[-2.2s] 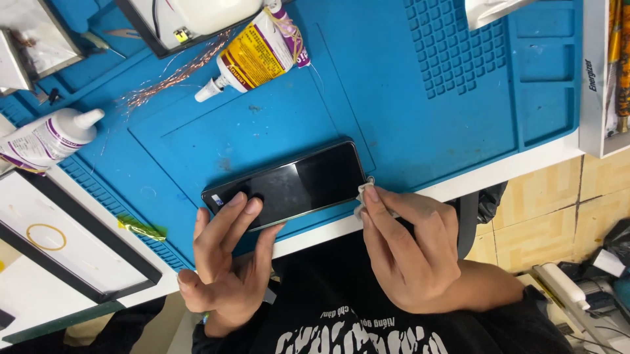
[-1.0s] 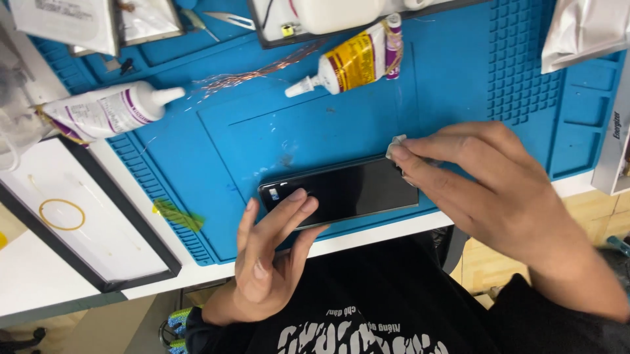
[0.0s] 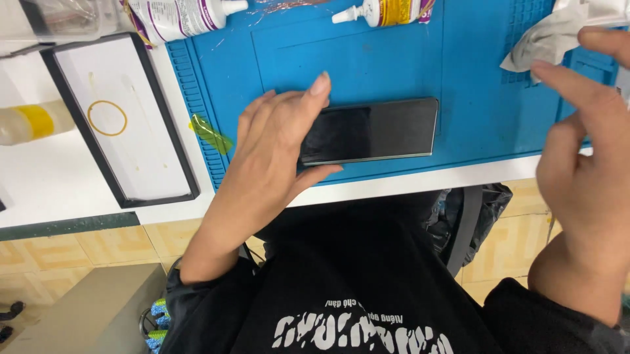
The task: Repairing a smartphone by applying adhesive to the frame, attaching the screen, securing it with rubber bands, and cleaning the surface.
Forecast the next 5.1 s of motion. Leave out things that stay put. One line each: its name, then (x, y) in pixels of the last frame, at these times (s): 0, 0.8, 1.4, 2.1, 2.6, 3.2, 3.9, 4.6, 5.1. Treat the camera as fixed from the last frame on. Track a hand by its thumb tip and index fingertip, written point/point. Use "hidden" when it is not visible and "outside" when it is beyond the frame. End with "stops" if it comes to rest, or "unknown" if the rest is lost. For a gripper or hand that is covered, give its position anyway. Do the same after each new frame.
black Samsung smartphone: (366, 132) (365, 152) (351, 147) (411, 144) (534, 12) (559, 14) (571, 20) (510, 12) (339, 141)
left hand: (342, 164)/(321, 92) (352, 227)/(329, 154) (330, 173)/(325, 147) (376, 147)/(405, 284) (366, 159)/(371, 141) (347, 158)/(362, 165) (336, 153)/(353, 148) (353, 174)/(361, 164) (219, 266)/(229, 261)
right hand: (567, 99)/(537, 64) (373, 164)/(373, 136) (368, 160)/(367, 126) (392, 146)/(473, 143) (467, 75)/(616, 63) (495, 76)/(629, 62) (500, 81)/outside (459, 77)/(586, 37) (356, 172)/(344, 125)

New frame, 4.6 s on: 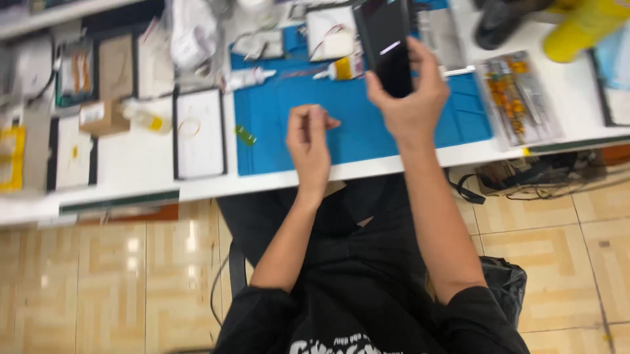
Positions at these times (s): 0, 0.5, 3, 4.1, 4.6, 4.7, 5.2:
black Samsung smartphone: (385, 44) (315, 138) (331, 153) stops
grey-white wiping cloth: (430, 79) (430, 79) hidden hidden hidden hidden (409, 52)
strip of yellow tape: (245, 136) (245, 136) (161, 150) hidden outside outside outside
left hand: (316, 112)/(324, 115) (230, 169)/(237, 172) (163, 171)/(166, 175) (209, 172)/(197, 179) outside outside outside
right hand: (370, 71)/(407, 38) (332, 156)/(320, 116) unknown

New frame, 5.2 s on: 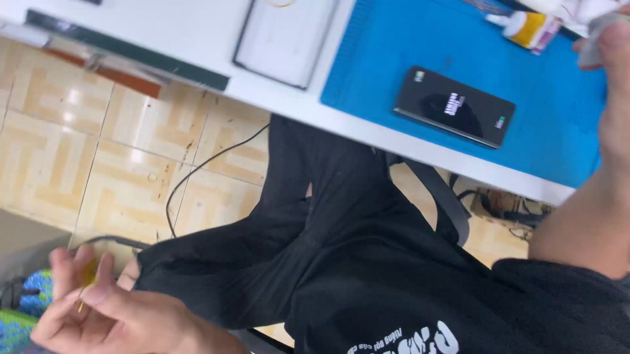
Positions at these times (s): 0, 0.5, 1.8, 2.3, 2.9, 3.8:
grey-white wiping cloth: (597, 41) (483, 70) (447, 89) (459, 83) (451, 81) (517, 152)
strip of yellow tape: (88, 275) (396, 136) (437, 143) hidden hidden (404, 161)
left hand: (91, 294)/(87, 297) (395, 148)/(395, 140) (433, 145)/(424, 153) (425, 135)/(419, 151) (432, 133)/(423, 146) (399, 174)/(401, 162)
right hand: (598, 43)/(582, 43) (486, 80)/(487, 42) (436, 93)/(444, 86) (440, 89)/(450, 80) (448, 85)/(445, 82) (504, 148)/(516, 145)

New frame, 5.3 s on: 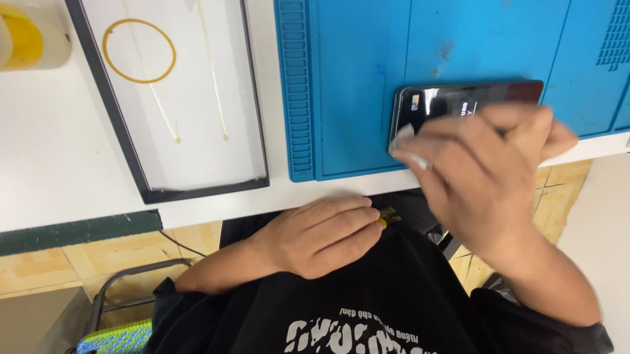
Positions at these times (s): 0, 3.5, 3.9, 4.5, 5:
strip of yellow tape: (388, 216) hidden outside outside outside
left hand: (380, 226)/(379, 225) (516, 245)/(509, 237) outside outside outside

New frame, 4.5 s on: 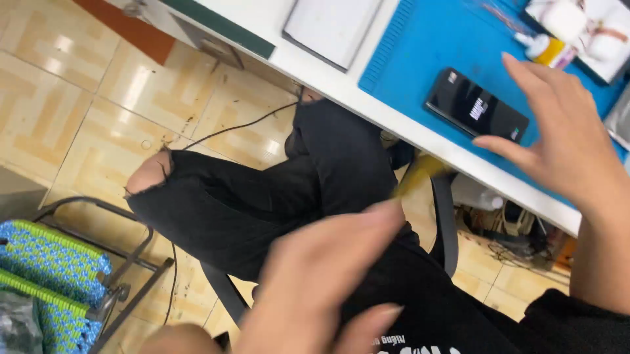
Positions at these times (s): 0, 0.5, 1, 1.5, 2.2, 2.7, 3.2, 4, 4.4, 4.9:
strip of yellow tape: (418, 175) (53, 256) outside hidden hidden hidden hidden hidden hidden hidden
left hand: (353, 320)/(326, 242) (70, 243)/(67, 253) outside outside outside outside outside outside outside unknown
right hand: (480, 139)/(506, 55) (166, 162)/(156, 164) outside outside outside unknown

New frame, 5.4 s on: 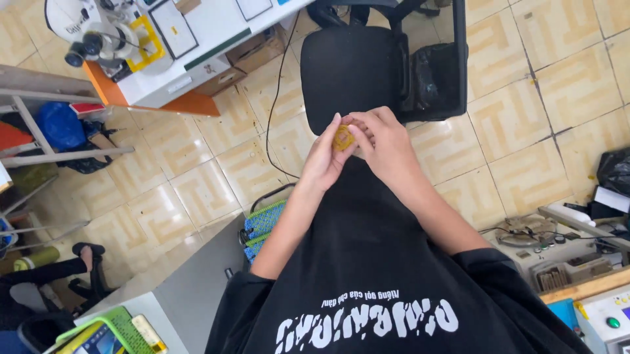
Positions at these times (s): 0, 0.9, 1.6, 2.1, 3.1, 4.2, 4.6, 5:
bunch of yellow rubber bands: (343, 138) outside outside stops
left hand: (340, 112)/(352, 112) outside outside outside outside outside outside outside
right hand: (352, 125)/(353, 114) outside outside outside outside outside outside outside

